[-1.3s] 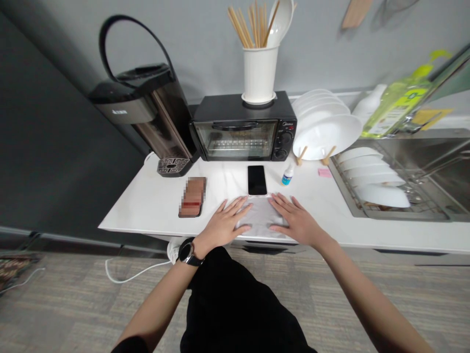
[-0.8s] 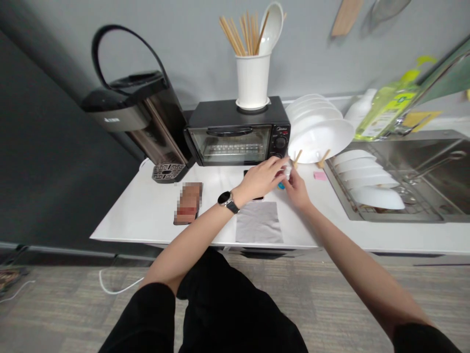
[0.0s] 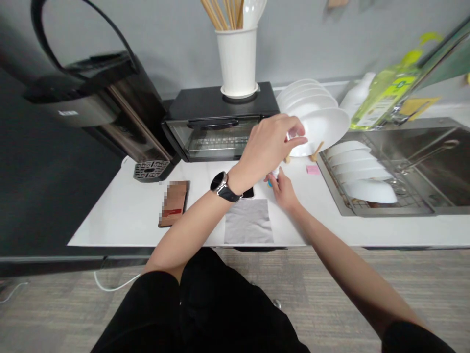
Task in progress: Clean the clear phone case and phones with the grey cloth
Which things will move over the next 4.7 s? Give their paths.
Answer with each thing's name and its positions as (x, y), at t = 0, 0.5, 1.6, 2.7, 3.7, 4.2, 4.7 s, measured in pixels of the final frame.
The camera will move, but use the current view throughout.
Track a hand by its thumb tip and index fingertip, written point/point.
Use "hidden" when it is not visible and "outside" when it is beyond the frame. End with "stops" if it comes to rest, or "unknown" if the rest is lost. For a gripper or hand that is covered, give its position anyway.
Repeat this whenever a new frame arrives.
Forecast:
small white and blue spray bottle: (273, 176) (272, 176) (272, 177) (278, 212) hidden hidden hidden
left hand: (296, 135)/(292, 135) (266, 168)/(271, 166) (265, 165)/(270, 166) (238, 235)/(245, 212) (233, 220)/(236, 205) (229, 215)/(235, 204) (228, 214)/(234, 204)
right hand: (268, 174)/(267, 179) (268, 173)/(267, 179) (267, 172)/(266, 178) (276, 207)/(263, 192) (259, 216)/(249, 209) (260, 215)/(250, 209) unknown

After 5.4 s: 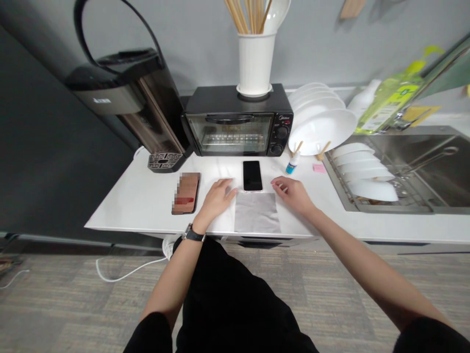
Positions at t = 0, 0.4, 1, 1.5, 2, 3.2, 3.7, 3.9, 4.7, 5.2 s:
black-screen phone with pink edges: (252, 176) (250, 167) (254, 167) (257, 169) (256, 169) (250, 170) (248, 171) (249, 171) (247, 164) (248, 166)
left hand: (236, 187)/(237, 181) (257, 177)/(244, 169) (248, 178)/(254, 160) (252, 179)/(257, 161) (250, 178)/(257, 160) (237, 173)/(258, 163) (239, 173)/(256, 165) (240, 172)/(257, 165) (246, 171)/(250, 155) (247, 171)/(250, 156)
right hand: (276, 183)/(272, 184) (259, 173)/(254, 177) (267, 156)/(261, 151) (268, 154)/(262, 164) (268, 152)/(261, 162) (262, 175)/(255, 168) (258, 176)/(253, 171) (260, 175)/(255, 172) (255, 179)/(253, 164) (255, 179)/(255, 166)

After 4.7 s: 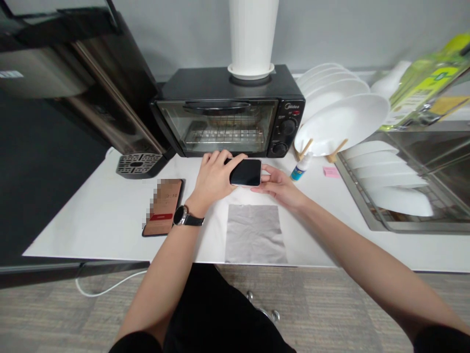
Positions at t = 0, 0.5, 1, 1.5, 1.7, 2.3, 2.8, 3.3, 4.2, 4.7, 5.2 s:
black-screen phone with pink edges: (243, 172) (244, 173) (244, 171) (243, 168) (241, 163) (230, 153) (251, 181) (253, 182) (253, 183) (248, 183) (248, 183)
clear phone case: (250, 176) (251, 177) (251, 177) (252, 176) (252, 176) (271, 190) (273, 193) (267, 195) (264, 199) (263, 197) (262, 205)
left hand: (242, 178)/(246, 158) (243, 178)/(247, 159) (247, 183)/(246, 158) (256, 185)/(250, 156) (254, 176)/(245, 151) (243, 162)/(230, 141) (256, 198)/(258, 168) (259, 197)/(260, 174) (259, 197)/(259, 179) (268, 184)/(260, 195) (270, 203)/(260, 206)
right hand: (254, 191)/(251, 171) (253, 192)/(253, 173) (255, 188)/(251, 170) (258, 179)/(254, 166) (257, 175)/(253, 165) (295, 160)/(285, 156) (291, 161)/(280, 159) (284, 162)/(273, 162) (274, 167)/(267, 168) (274, 165)/(266, 167) (272, 171)/(263, 170)

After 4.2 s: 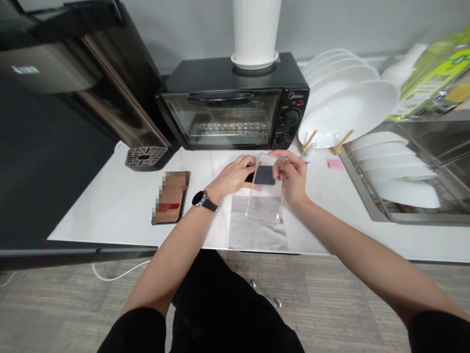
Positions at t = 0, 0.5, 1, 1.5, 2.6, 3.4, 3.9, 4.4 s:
grey cleaning cloth: (258, 224) (258, 224) (258, 224) (258, 224) (326, 205) (287, 203) (249, 222) (269, 221)
clear phone case: (266, 189) (265, 187) (264, 194) (260, 194) (255, 217) (264, 218) (268, 214) (264, 216)
left hand: (261, 189)/(262, 171) (270, 174)/(262, 185) (272, 192)/(263, 196) (258, 208)/(250, 199) (244, 211)/(252, 204) (259, 236)/(254, 198) (255, 232)/(248, 197) (258, 235)/(250, 196)
right hand: (277, 157)/(270, 159) (277, 156)/(269, 158) (274, 161)/(265, 160) (270, 163)/(259, 162) (319, 200)/(312, 200) (287, 202)/(282, 200) (249, 216)/(241, 220) (275, 223)/(265, 229)

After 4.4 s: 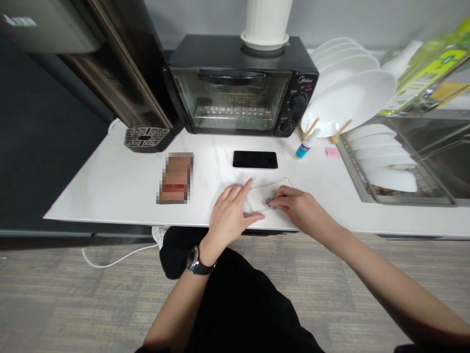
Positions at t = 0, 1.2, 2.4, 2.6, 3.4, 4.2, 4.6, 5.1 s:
grey cleaning cloth: (271, 202) (277, 197) (251, 199) (260, 203) (280, 183) (267, 195) (287, 179) (257, 186)
left hand: (261, 213)/(255, 177) (260, 212)/(256, 179) (257, 211)/(253, 176) (260, 213)/(254, 176) (257, 208)/(257, 170) (251, 211)/(251, 171) (252, 208)/(250, 176) (255, 209)/(250, 176)
right hand: (277, 203)/(267, 209) (278, 201)/(272, 207) (253, 204)/(249, 212) (262, 204)/(258, 213) (280, 181)/(274, 186) (269, 201)/(265, 208) (287, 183)/(281, 188) (258, 191)/(252, 196)

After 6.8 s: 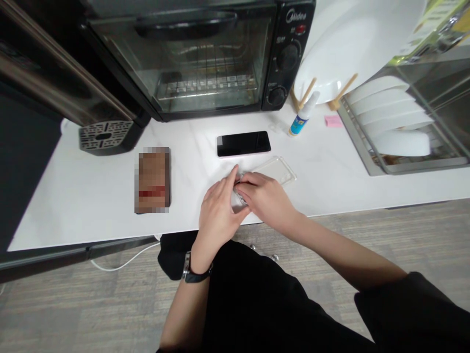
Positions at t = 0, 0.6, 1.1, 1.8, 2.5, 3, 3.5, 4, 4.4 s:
grey cleaning cloth: (239, 192) (287, 172) (277, 165) (252, 194) (281, 169) (246, 188) (255, 193) (282, 171) (271, 168)
right hand: (242, 190)/(237, 195) (290, 176)/(283, 182) (280, 162)/(273, 168) (252, 196)/(249, 206) (285, 165)/(277, 170) (249, 180)/(245, 186) (259, 192)/(257, 200) (292, 169)/(279, 172) (277, 165)/(269, 170)

